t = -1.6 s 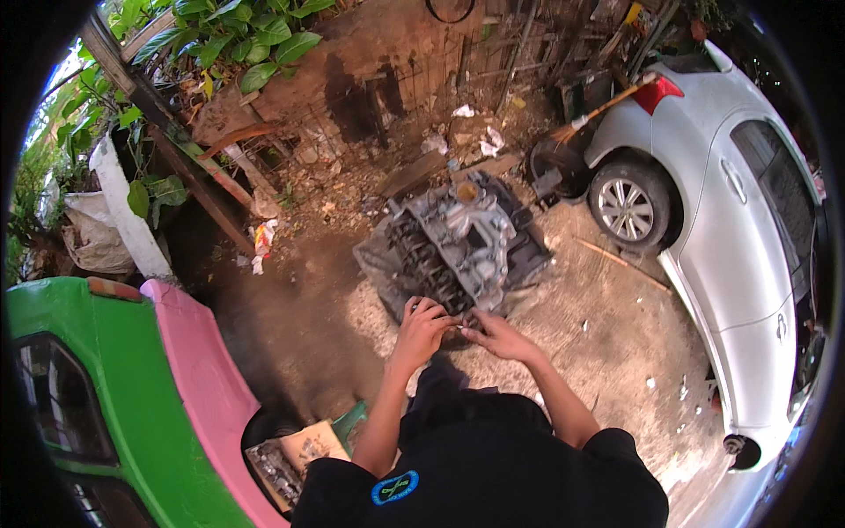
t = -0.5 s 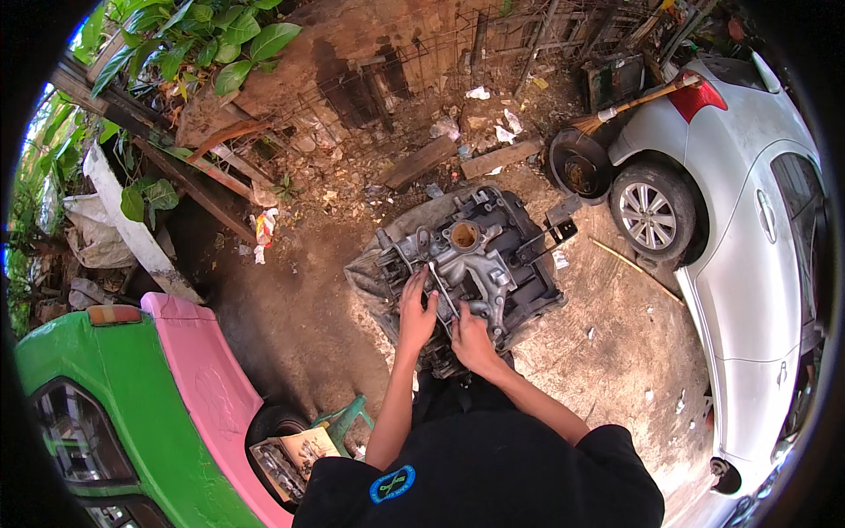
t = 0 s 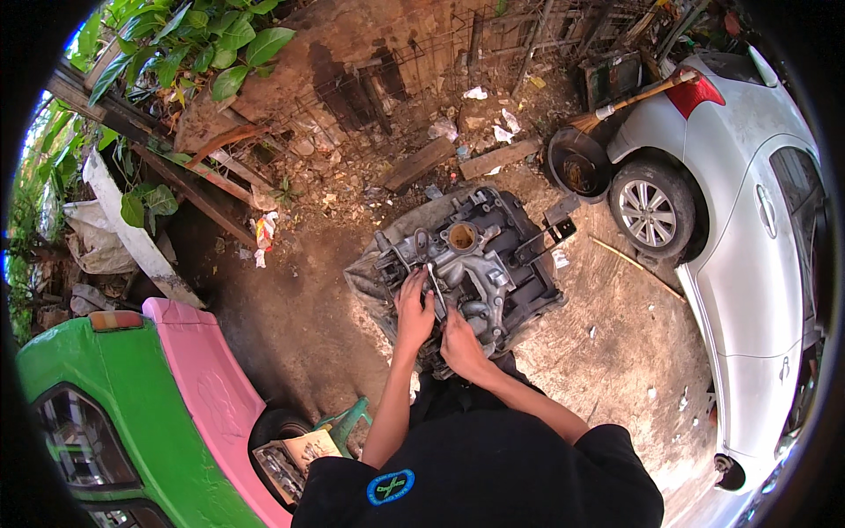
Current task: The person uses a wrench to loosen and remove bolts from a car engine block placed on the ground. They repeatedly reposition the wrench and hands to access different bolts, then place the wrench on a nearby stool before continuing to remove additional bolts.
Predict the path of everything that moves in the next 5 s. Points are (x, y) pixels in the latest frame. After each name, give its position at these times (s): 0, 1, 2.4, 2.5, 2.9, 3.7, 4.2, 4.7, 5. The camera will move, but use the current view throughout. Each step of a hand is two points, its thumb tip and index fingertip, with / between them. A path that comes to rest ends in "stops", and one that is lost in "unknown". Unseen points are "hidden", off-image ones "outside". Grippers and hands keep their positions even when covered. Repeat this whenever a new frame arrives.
silver ring wrench: (440, 293) (443, 296) (453, 324) (449, 321) (443, 307) stops
left hand: (430, 295)/(424, 269) (429, 298)/(425, 266) (462, 314)/(457, 310) (464, 309)/(457, 309) (463, 313)/(456, 316) (461, 314)/(459, 326) (463, 312)/(460, 326) (469, 319)/(464, 324) (470, 326)/(464, 323)
right hand: (448, 335)/(448, 300) (449, 305)/(450, 323) (479, 326)/(467, 320) (488, 308)/(477, 308) (485, 264)/(481, 266) (487, 273)/(487, 275) stops

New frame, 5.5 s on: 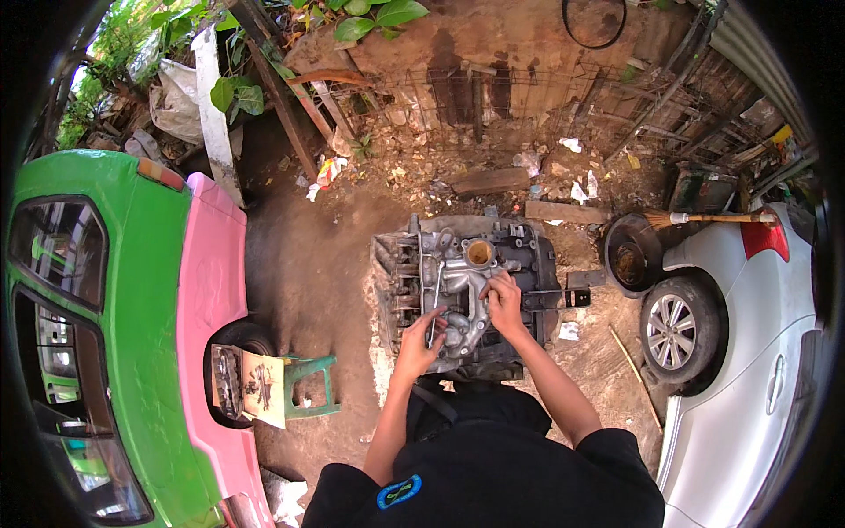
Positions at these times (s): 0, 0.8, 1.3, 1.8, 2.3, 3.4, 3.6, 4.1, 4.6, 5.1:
silver ring wrench: (434, 309) (438, 302) (431, 303) (414, 282) (415, 267) (416, 279) (413, 280) (412, 275) (409, 259) (412, 244)
left hand: (447, 335)/(445, 310) (443, 305)/(433, 302) (436, 305)/(428, 298) (415, 293)/(414, 280) (415, 279)/(418, 269) (412, 282)/(408, 278) (412, 282)/(410, 276) (411, 276)/(409, 272) (404, 263)/(404, 256) (406, 246)/(407, 239)

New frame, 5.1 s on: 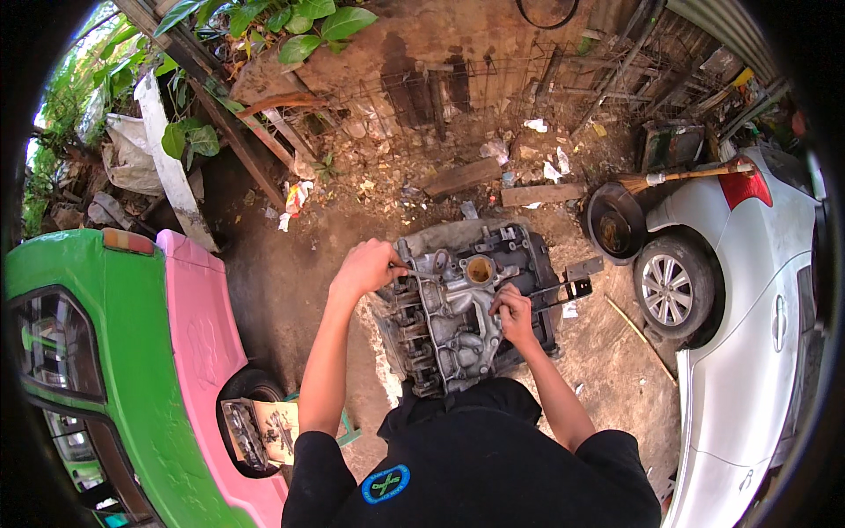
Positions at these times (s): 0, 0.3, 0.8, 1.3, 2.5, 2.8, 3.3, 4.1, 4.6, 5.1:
silver ring wrench: (407, 272) (409, 252) (412, 252) (413, 251) (416, 250) (417, 249) (405, 265) (406, 283) (388, 315) (404, 272)
left hand: (401, 275)/(400, 267) (404, 252)/(399, 247) (403, 250)/(403, 245) (406, 250)/(404, 246) (413, 251)/(404, 246) (413, 252)/(403, 245) (403, 269)/(391, 266) (406, 293)/(390, 296) (381, 323)/(377, 323) (401, 275)/(398, 273)
right hand: (501, 306)/(496, 311) (501, 306)/(496, 311) (484, 279)/(477, 260) (448, 275)/(449, 260) (450, 278)/(451, 272) (451, 278)/(452, 274) (448, 281)/(450, 276) (446, 285)/(453, 274) (449, 280)/(449, 271) (445, 284)/(445, 269)

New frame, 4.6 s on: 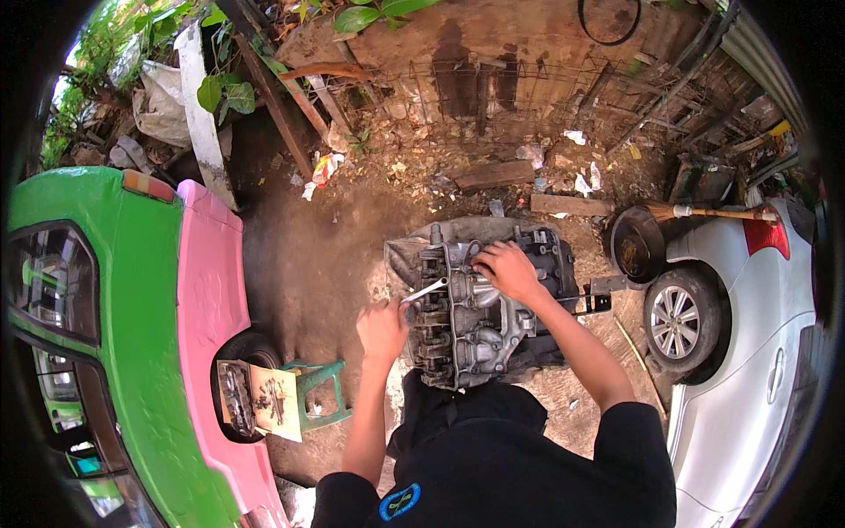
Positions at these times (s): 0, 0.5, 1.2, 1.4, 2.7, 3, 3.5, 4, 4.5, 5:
silver ring wrench: (411, 298) (435, 257) (452, 256) (448, 257) (441, 291) (451, 300) (440, 291) (450, 233) (453, 227) (451, 225)
left hand: (402, 305)/(397, 304) (432, 259)/(428, 257) (443, 255)/(441, 247) (443, 258)/(439, 247) (440, 296)/(436, 291) (446, 328)/(445, 298) (430, 303)/(437, 286) (447, 233)/(453, 218) (447, 207)/(451, 196) (451, 209)/(447, 201)

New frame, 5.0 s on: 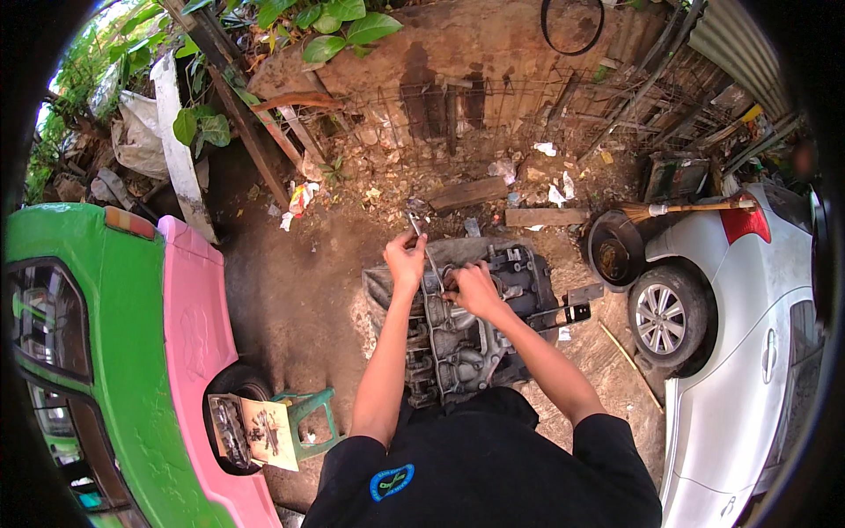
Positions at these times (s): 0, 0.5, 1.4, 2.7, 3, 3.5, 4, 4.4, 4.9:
silver ring wrench: (425, 251) (417, 317) (409, 279) (420, 256) (425, 330) (413, 303) (426, 250) (432, 244) (424, 260)
left hand: (424, 235)/(420, 227) (413, 324)/(416, 323) (402, 273)/(406, 275) (414, 237)/(415, 236) (428, 335)/(430, 333) (411, 306)/(418, 307) (427, 233)/(430, 241) (436, 224)/(438, 232) (419, 239)/(421, 244)

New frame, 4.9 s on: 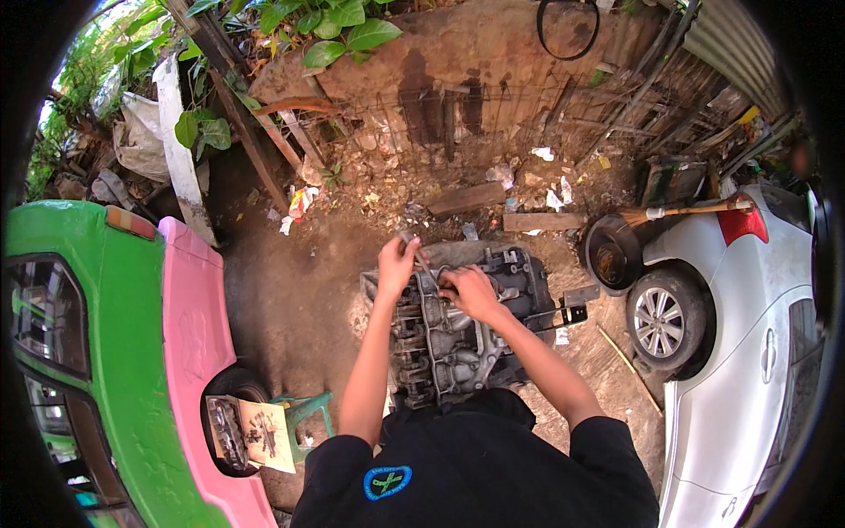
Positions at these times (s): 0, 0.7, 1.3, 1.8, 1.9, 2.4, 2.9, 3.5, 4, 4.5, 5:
silver ring wrench: (421, 261) (427, 332) (431, 249) (435, 244) (434, 246) (429, 248) (430, 251) (428, 251) (428, 332) (426, 351) (384, 349)
left hand: (416, 241)/(418, 246) (428, 337)/(431, 335) (431, 226)/(435, 237) (438, 220)/(438, 235) (435, 221)/(437, 235) (431, 225)/(432, 238) (429, 225)/(431, 237) (427, 226)/(428, 237) (430, 343)/(431, 338) (429, 365)/(427, 360) (371, 380)/(371, 369)
right hand: (444, 294)/(445, 285) (452, 300)/(445, 293) (443, 293)/(449, 283) (444, 289)/(450, 280) (443, 290)/(450, 280) (442, 289)/(449, 281) (439, 286)/(446, 280) (442, 287)/(446, 278) (451, 293)/(443, 291) (436, 318)/(436, 318) (402, 327)/(400, 322)

